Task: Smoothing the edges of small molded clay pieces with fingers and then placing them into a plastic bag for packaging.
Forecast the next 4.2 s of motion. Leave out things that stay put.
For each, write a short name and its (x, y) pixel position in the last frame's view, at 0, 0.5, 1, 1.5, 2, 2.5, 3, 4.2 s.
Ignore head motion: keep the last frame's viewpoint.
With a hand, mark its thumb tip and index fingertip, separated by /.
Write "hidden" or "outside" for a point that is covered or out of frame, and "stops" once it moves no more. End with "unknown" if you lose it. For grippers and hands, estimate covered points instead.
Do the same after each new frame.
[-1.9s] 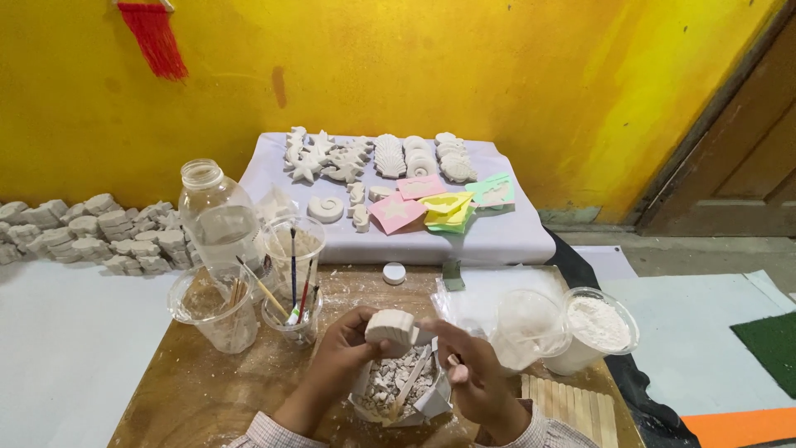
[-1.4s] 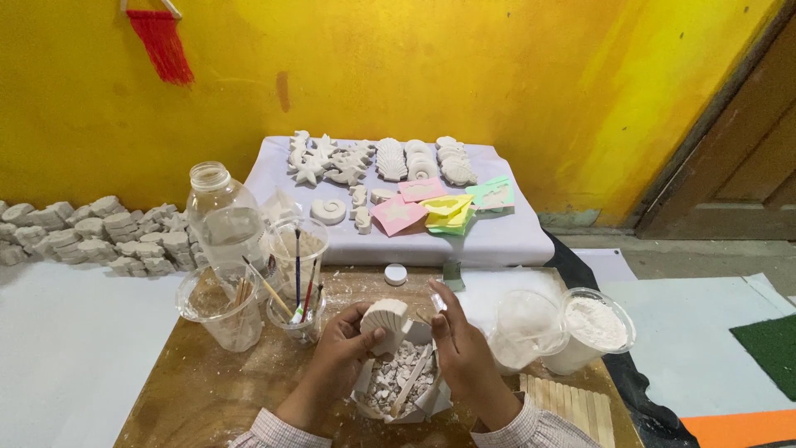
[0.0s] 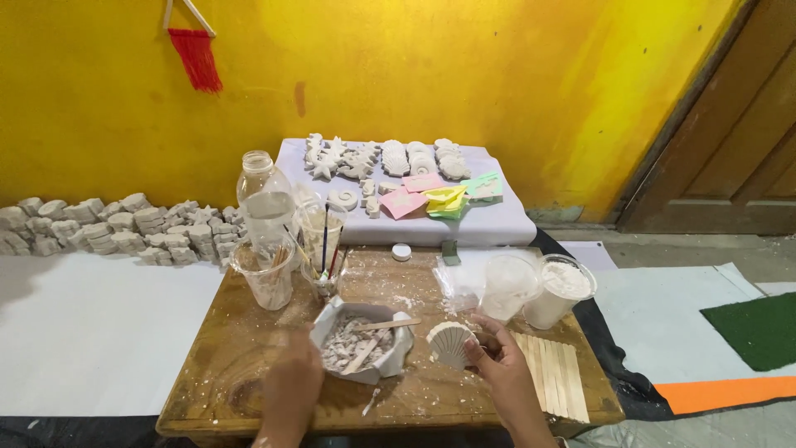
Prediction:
white scallop shell clay piece: (451, 343) (415, 305) (405, 271) (404, 280) (404, 278) (424, 288) hidden (423, 318)
clear plastic bag: hidden hidden hidden hidden hidden hidden (458, 284) (396, 291)
white paper box of clay scraps: (359, 343) (274, 341) stops
flat wooden craft stick: (388, 325) (305, 314) stops
left hand: (311, 348)/(310, 338) (347, 354)/(342, 343) (382, 259)/(406, 258) (383, 262)/(404, 272) (403, 271)/(400, 280) (387, 265)/(406, 270) (451, 301)/(458, 305) (398, 287)/(379, 278)
right hand: (468, 340)/(470, 320) (431, 299)/(432, 280) (421, 300)/(422, 255) (414, 307)/(417, 263) (412, 296)/(419, 258) (438, 285)/(427, 267) unknown

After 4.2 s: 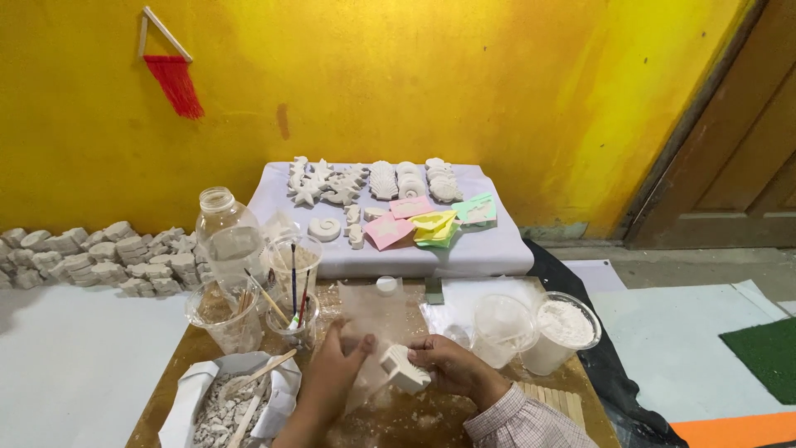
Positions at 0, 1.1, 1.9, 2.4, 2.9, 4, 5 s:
white scallop shell clay piece: (404, 368) (427, 352) (402, 352) (406, 358) (407, 358) (415, 330) (412, 335)
clear plastic bag: (373, 339) (386, 365) (403, 375) (384, 394) (376, 391) (392, 388) (390, 391)
left hand: (373, 336)/(357, 321) (387, 326)/(390, 307) (390, 338)/(402, 323) (389, 344)/(395, 335) (382, 341)/(389, 337) (395, 346)/(390, 354) (406, 342)/(392, 307)
right hand: (408, 357)/(394, 362) (440, 343)/(413, 316) (412, 347)/(403, 309) (406, 353)/(400, 325) (410, 354)/(402, 338) (425, 331)/(422, 312) (415, 332)/(416, 320)

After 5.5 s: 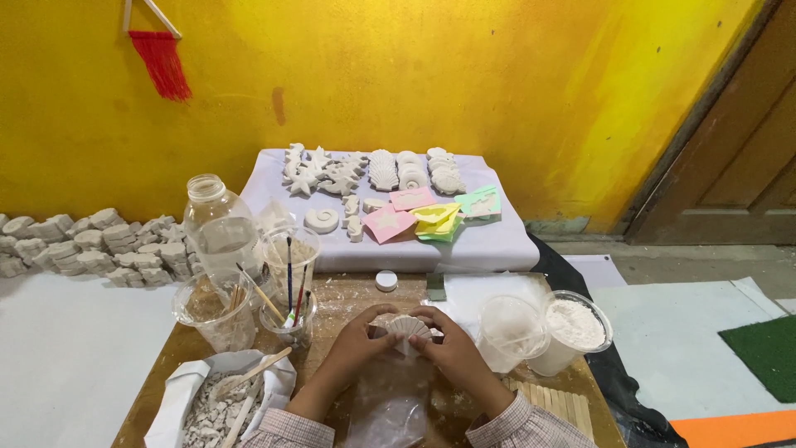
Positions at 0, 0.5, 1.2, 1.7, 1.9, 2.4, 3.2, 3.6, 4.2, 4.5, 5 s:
white scallop shell clay piece: (407, 331) (411, 329) (404, 336) (395, 327) (399, 331) (401, 340) (393, 358) (402, 333) (397, 346) (398, 355) (398, 347)
left hand: (400, 334)/(399, 312) (387, 317)/(387, 325) (401, 327)/(388, 311) (389, 321)/(387, 310) (394, 327)/(395, 317) (390, 324)/(394, 326) (386, 318)/(392, 318) (400, 337)/(399, 326) (383, 323)/(398, 329) (385, 328)/(397, 336) (394, 330)/(392, 327)
right hand: (408, 336)/(408, 316) (415, 330)/(412, 311) (412, 329)/(411, 318) (418, 323)/(413, 319) (422, 320)/(419, 323) (426, 313)/(422, 324) (401, 344)/(394, 337) (419, 320)/(409, 321) (413, 327)/(403, 329) (409, 334)/(403, 343) (416, 319)/(411, 303)

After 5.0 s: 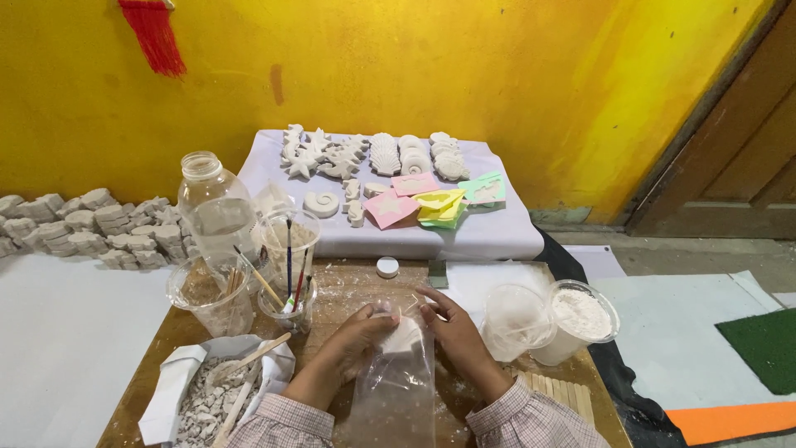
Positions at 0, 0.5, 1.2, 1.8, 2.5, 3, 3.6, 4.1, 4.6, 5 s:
white scallop shell clay piece: (400, 335) (380, 315) (387, 349) (398, 322) (402, 330) (393, 327) (388, 357) (398, 320) (401, 333) (399, 334)
clear plastic bag: (394, 373) (396, 348) (380, 382) (395, 359) (397, 370) (401, 357) (383, 372) (394, 338) (392, 349) (395, 347)
left hand: (396, 317)/(393, 314) (364, 298)/(378, 300) (391, 313)/(391, 308) (407, 340)/(390, 303) (402, 327)/(399, 311) (379, 304)/(395, 310) (392, 308)/(400, 313) (397, 319)/(397, 321) (396, 315)/(405, 322) (390, 315)/(399, 315)
right hand: (419, 307)/(414, 290) (415, 318)/(417, 293) (400, 333)/(395, 325) (416, 312)/(414, 307) (419, 306)/(414, 314) (406, 318)/(411, 300) (398, 344)/(399, 336) (418, 309)/(412, 306) (422, 310)/(419, 321) (407, 325)/(416, 304)

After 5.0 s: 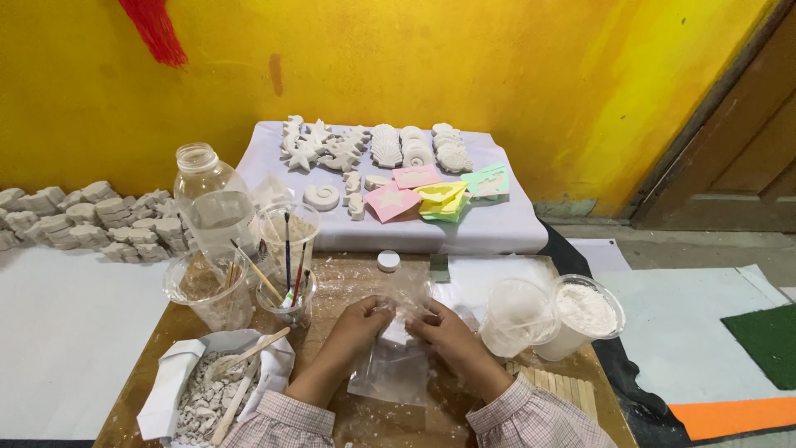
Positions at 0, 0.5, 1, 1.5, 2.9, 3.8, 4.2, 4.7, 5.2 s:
white scallop shell clay piece: (399, 329) (398, 331) (404, 315) (410, 334) (398, 312) (404, 315) (394, 332) (391, 341) (406, 303)
clear plastic bag: (396, 341) (396, 345) (400, 324) (409, 333) (402, 310) (406, 301) (400, 315) (397, 326) (417, 296)
left hand: (391, 309)/(400, 309) (384, 305)/(387, 306) (398, 309)/(397, 303) (403, 319)/(404, 320) (397, 313)/(396, 290) (386, 295)/(391, 298) (382, 295)/(383, 301) (382, 298)/(386, 304) (381, 307)/(399, 301)
right hand: (408, 319)/(417, 297) (407, 324)/(405, 319) (419, 305)/(416, 303) (427, 301)/(423, 313) (422, 303)/(414, 301) (414, 309)/(422, 291) (406, 325)/(404, 299) (404, 335)/(405, 322) (421, 302)/(428, 280)

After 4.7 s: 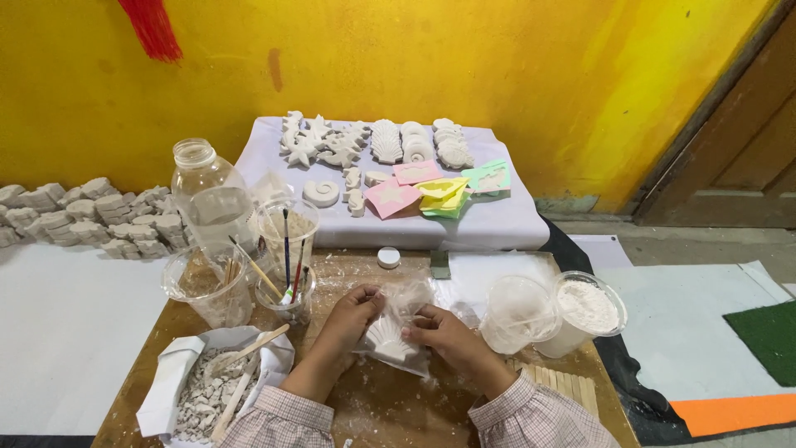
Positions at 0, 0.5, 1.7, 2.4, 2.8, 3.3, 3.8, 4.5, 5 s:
white scallop shell clay piece: (391, 339) (405, 301) (397, 316) (395, 297) (391, 299) (393, 311) (411, 335) (412, 338) (406, 344)
clear plastic bag: (397, 324) (417, 294) (411, 296) (414, 273) (412, 271) (411, 291) (433, 307) (416, 304) (424, 300)
powder-dusted clear plastic cup: (520, 311) (520, 311) (520, 311) (486, 319) (484, 305) (442, 331) stops
left hand: (382, 296)/(386, 301) (381, 305)/(399, 299) (408, 339)/(418, 303) (399, 317)/(405, 292) (398, 314)/(401, 304) (399, 326)/(405, 311) (415, 354)/(419, 330) (416, 352)/(418, 339) (410, 354)/(415, 332)
right hand: (403, 333)/(404, 319) (420, 300)/(427, 278) (425, 316)/(421, 301) (470, 325)/(459, 278) (453, 301)/(463, 249) (428, 277)/(429, 273) (448, 291)/(447, 287) (378, 252)/(375, 233) (248, 293)/(253, 283)

